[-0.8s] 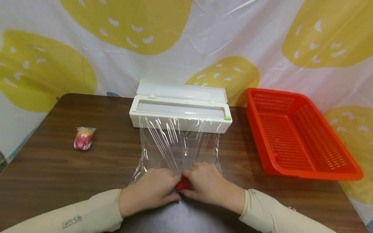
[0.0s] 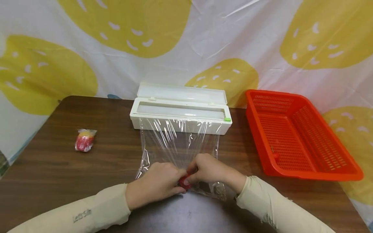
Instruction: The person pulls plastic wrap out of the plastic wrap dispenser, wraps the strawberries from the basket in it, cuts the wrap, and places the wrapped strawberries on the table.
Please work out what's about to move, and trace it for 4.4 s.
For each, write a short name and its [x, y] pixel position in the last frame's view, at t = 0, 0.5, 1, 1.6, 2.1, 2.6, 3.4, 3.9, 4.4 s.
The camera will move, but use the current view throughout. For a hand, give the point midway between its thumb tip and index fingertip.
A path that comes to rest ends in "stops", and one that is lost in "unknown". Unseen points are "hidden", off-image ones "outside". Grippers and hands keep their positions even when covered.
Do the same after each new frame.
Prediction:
red strawberry: [185, 183] [186, 179] [183, 173] [186, 174] [185, 172] [185, 170] [184, 168] [182, 163] [180, 163]
clear plastic wrap sheet: [181, 154] [181, 154] [180, 150] [180, 149] [180, 148] [181, 146] stops
left hand: [180, 181] [185, 176] [183, 168] [184, 167] [184, 164] [182, 163] [182, 166] [179, 166] [178, 164]
right hand: [182, 177] [184, 174] [181, 177] [184, 171] [184, 167] [182, 165] [184, 161] [181, 165] [181, 163]

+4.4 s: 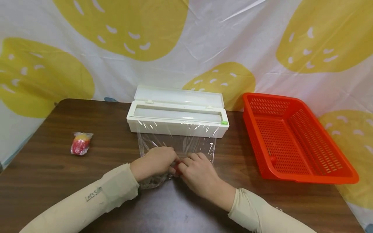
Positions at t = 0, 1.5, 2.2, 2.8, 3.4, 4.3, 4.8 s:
red strawberry: [177, 166] [185, 160] [185, 157] [184, 152] [184, 146] [187, 144] [179, 141]
clear plastic wrap sheet: [178, 148] [182, 141] [181, 141] [181, 139] [183, 139] [178, 142] [180, 140]
left hand: [175, 168] [183, 159] [181, 156] [179, 152] [183, 144] [174, 142] [168, 142]
right hand: [178, 166] [185, 157] [183, 155] [182, 148] [185, 144] [187, 143] [192, 141]

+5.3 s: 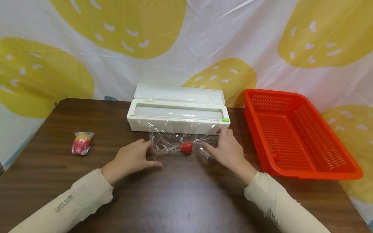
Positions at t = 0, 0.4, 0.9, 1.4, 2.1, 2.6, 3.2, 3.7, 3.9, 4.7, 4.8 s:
red strawberry: [186, 148] [186, 151] [188, 159] [187, 158] [185, 153] [185, 150] stops
clear plastic wrap sheet: [182, 142] [183, 146] [182, 150] [184, 147] [187, 141] [186, 140] [187, 139] [189, 143] [190, 145] [201, 145] [201, 145]
left hand: [157, 156] [151, 160] [142, 161] [171, 154] [184, 152] [183, 149] [182, 148] [182, 146] [182, 147] [202, 128] [205, 124]
right hand: [204, 137] [208, 140] [211, 146] [195, 150] [185, 154] [186, 150] [186, 147] [201, 121] [220, 114] [214, 119] [214, 118]

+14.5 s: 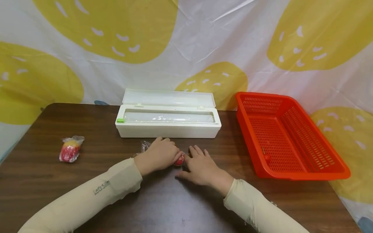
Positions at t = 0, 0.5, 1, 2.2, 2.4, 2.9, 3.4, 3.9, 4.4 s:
red strawberry: [179, 159] [177, 168] [174, 171] [185, 190] [185, 193] [188, 187] [183, 170] [180, 161] [171, 138]
clear plastic wrap sheet: [179, 158] [179, 167] [174, 171] [178, 199] [181, 199] [184, 192] [182, 178] [178, 167] [170, 146]
left hand: [177, 153] [177, 157] [175, 161] [183, 184] [186, 186] [189, 178] [186, 165] [182, 157] [173, 134]
right hand: [177, 160] [178, 164] [178, 162] [185, 176] [183, 167] [186, 145] [177, 146] [179, 130] [167, 157]

